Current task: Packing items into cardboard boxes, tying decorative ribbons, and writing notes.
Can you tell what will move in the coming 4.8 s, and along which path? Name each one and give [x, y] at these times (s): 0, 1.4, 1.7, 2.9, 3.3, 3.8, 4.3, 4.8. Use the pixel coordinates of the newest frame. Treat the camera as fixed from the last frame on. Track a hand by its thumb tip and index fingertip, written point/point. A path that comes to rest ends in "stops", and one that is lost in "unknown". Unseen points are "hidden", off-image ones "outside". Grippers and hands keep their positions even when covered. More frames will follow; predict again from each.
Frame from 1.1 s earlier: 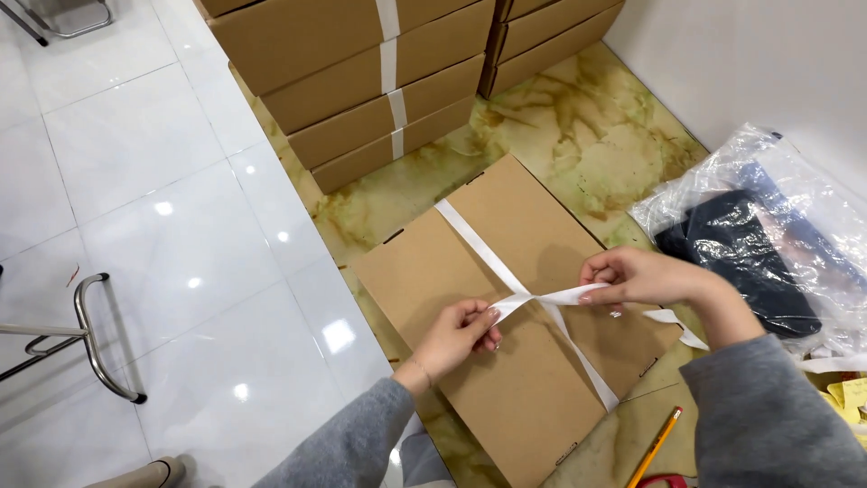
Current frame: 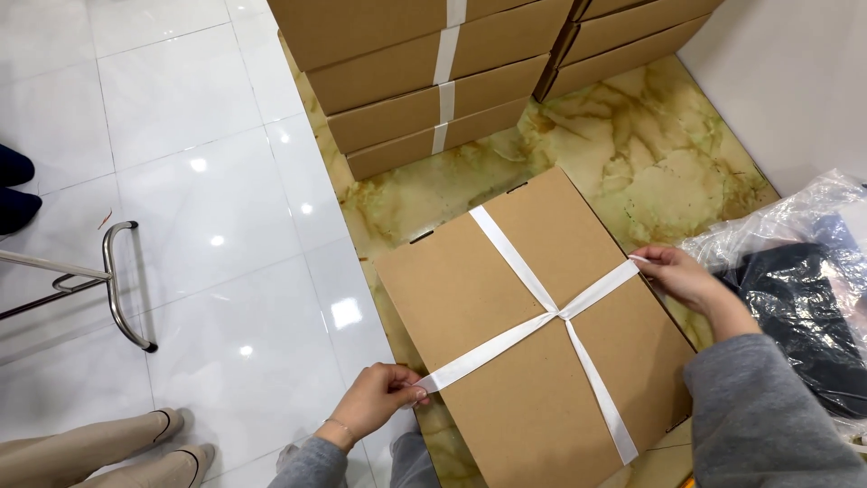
brown cardboard box: [535, 339] [471, 367] [511, 342] [516, 387] stops
white ribbon: [559, 314] [484, 375] [505, 381] [523, 379] [520, 397] [525, 367] [537, 379] [539, 398]
left hand: [423, 389]/[426, 398] [337, 366]/[341, 371] [337, 298]/[339, 301] [343, 300]/[352, 284] [312, 261]/[335, 215] [656, 442]/[756, 459] [571, 407]/[549, 421] [456, 312]/[446, 323]
right hand: [627, 264]/[621, 263] [609, 341]/[597, 326] [671, 354]/[651, 330] [687, 462]/[693, 467] [749, 472]/[775, 486] [553, 389]/[566, 366] [718, 456]/[674, 441] outside

